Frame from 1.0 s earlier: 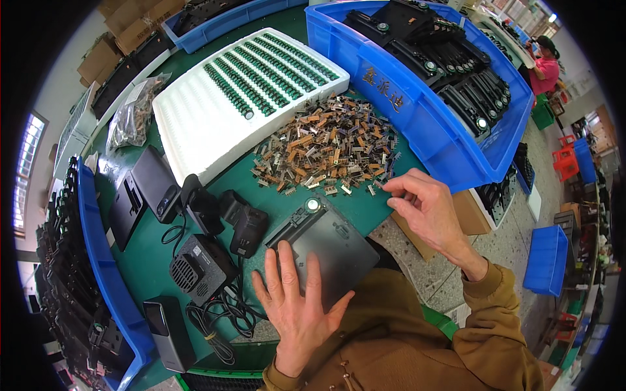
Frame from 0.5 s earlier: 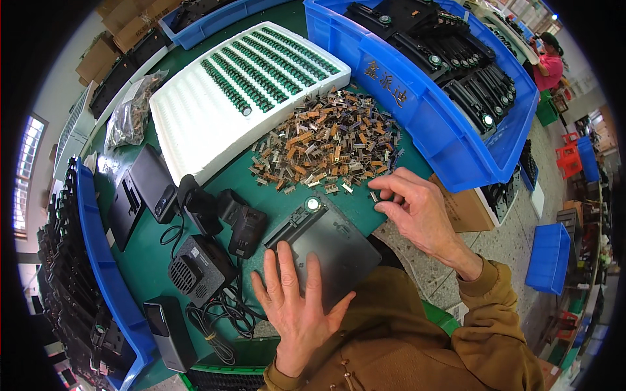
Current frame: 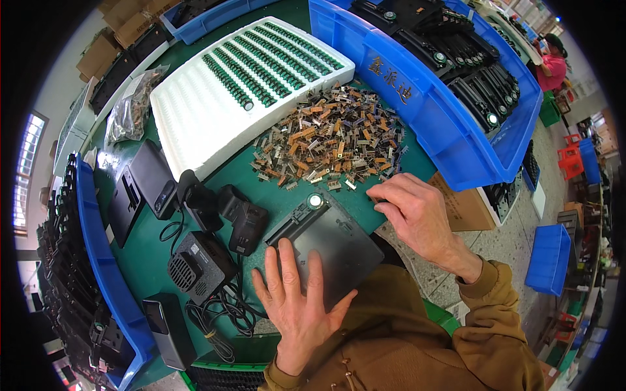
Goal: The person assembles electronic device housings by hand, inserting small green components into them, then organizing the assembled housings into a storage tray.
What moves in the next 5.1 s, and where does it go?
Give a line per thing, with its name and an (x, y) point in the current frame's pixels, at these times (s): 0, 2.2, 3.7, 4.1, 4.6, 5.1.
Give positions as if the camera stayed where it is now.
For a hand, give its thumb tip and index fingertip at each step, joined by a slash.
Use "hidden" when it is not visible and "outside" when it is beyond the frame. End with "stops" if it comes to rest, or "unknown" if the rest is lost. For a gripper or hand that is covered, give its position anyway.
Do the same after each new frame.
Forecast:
black plastic housing plate: (327, 249) (327, 249) (500, 155) (523, 37) (493, 40) (490, 33)
small metal slide switch: (375, 201) (347, 232) (481, 131) (523, 52) (497, 58) hidden
right hand: (380, 206)/(375, 195) (358, 232)/(348, 225) (504, 178)/(491, 176) (516, 59)/(515, 59) (488, 61)/(493, 59) (485, 57)/(488, 56)

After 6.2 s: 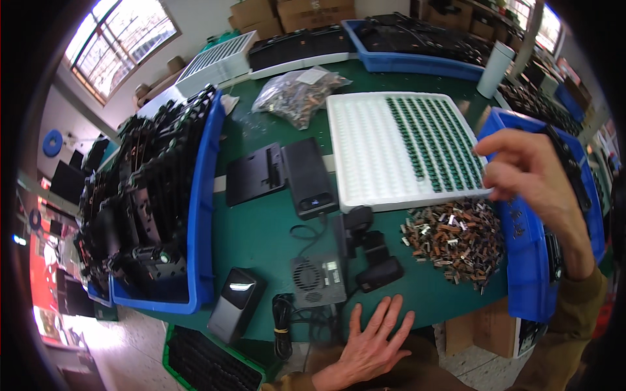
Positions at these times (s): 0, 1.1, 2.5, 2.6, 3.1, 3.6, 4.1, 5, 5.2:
black plastic housing plate: (255, 174) (252, 176) (424, 325) (426, 312) (427, 325) (418, 317) (410, 313) stops
left hand: (406, 354)/(411, 314) (408, 343)/(413, 319) (382, 334)/(378, 328) (382, 334)/(378, 332) (385, 361)/(383, 352) (380, 364)/(384, 356) (400, 349)/(405, 322) stops
right hand: (492, 168)/(481, 156) (276, 202)/(251, 160) (455, 318)/(433, 311) (464, 306)/(441, 300) (451, 295)/(433, 288) (427, 288)/(414, 283) (424, 270)/(421, 264) (425, 175)/(419, 168) (421, 176)/(419, 170)

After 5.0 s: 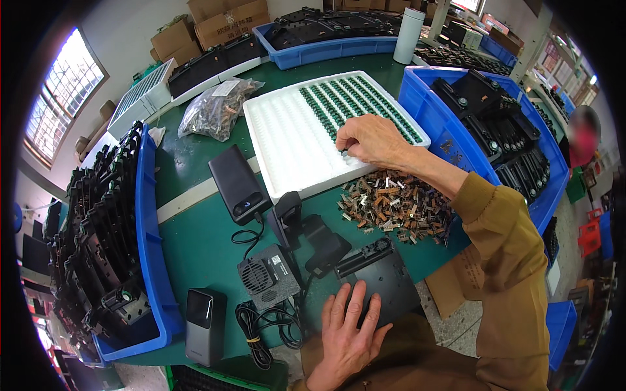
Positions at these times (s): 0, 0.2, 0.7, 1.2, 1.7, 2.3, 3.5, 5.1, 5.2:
small round green component: (345, 152) (345, 152) (341, 151) (368, 186) (386, 242) stops
right hand: (352, 151)/(344, 146) (349, 152)/(345, 148) (346, 148)/(339, 146) (375, 186)/(365, 177) (390, 242)/(385, 234) (391, 249)/(384, 239) (389, 247)/(384, 237) (424, 255)/(420, 247) (424, 255)/(420, 247)

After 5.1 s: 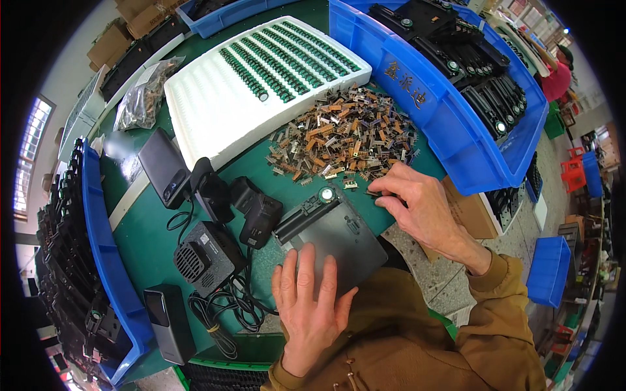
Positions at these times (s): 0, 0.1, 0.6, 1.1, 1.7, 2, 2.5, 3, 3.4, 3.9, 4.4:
small metal slide switch: (375, 195) (376, 196) (371, 201) (379, 208) (376, 202) (377, 204) (377, 206) (362, 222) (354, 228) stops
right hand: (383, 200)/(377, 192) (384, 201)/(377, 192) (378, 205)/(373, 198) (385, 212)/(381, 203) (384, 207)/(381, 199) (385, 211)/(377, 200) (385, 211)/(379, 197) (367, 230)/(363, 216) (363, 231)/(359, 223) (367, 231)/(362, 226) (363, 227)/(358, 219)

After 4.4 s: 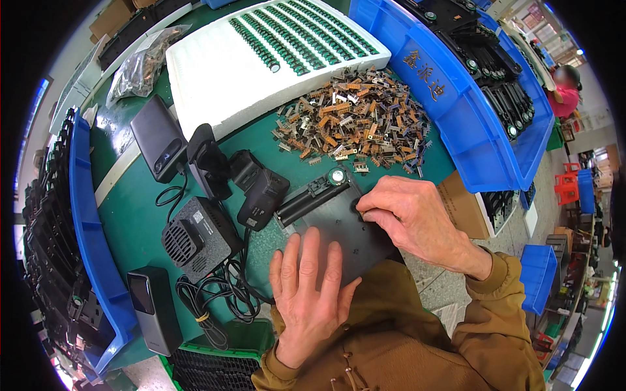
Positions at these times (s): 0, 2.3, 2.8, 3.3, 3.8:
black plastic housing plate: (336, 227) (550, 72) (514, 64) (503, 61) (505, 58)
small metal slide switch: (361, 213) (560, 88) (522, 79) (510, 71) hidden
left hand: (352, 281)/(334, 248) (339, 282)/(299, 250) (324, 284)/(292, 254) (326, 286)/(297, 254) (327, 285)/(299, 254)
right hand: (371, 216)/(366, 206) (554, 102)/(548, 101) (517, 80)/(518, 80) (504, 74)/(505, 74) (505, 72)/(504, 75)

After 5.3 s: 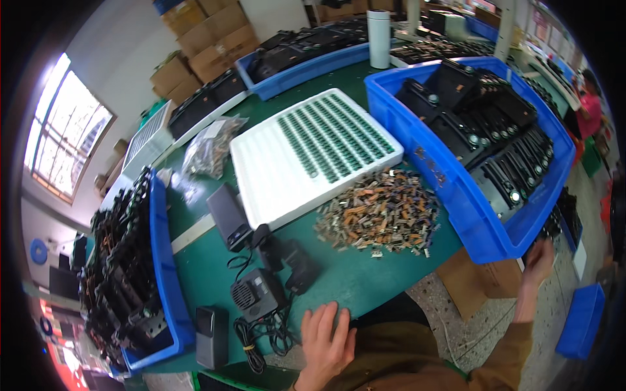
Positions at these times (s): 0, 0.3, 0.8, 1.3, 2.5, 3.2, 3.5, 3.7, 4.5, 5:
left hand: (348, 332)/(343, 312) (353, 330)/(350, 312) (355, 326)/(351, 311) (356, 327)/(354, 310) (359, 336)/(357, 320) (349, 312)/(342, 292) (345, 307)/(337, 284) (346, 305)/(338, 282) (344, 324)/(345, 305) outside
right hand: (545, 242)/(544, 238) (484, 284)/(483, 282) (467, 271)/(464, 267) (460, 272)/(457, 269) (457, 303)/(457, 307) (432, 365)/(432, 364) (402, 380)/(402, 379) (394, 384)/(393, 384) (441, 312)/(438, 308) (431, 269)/(430, 270)

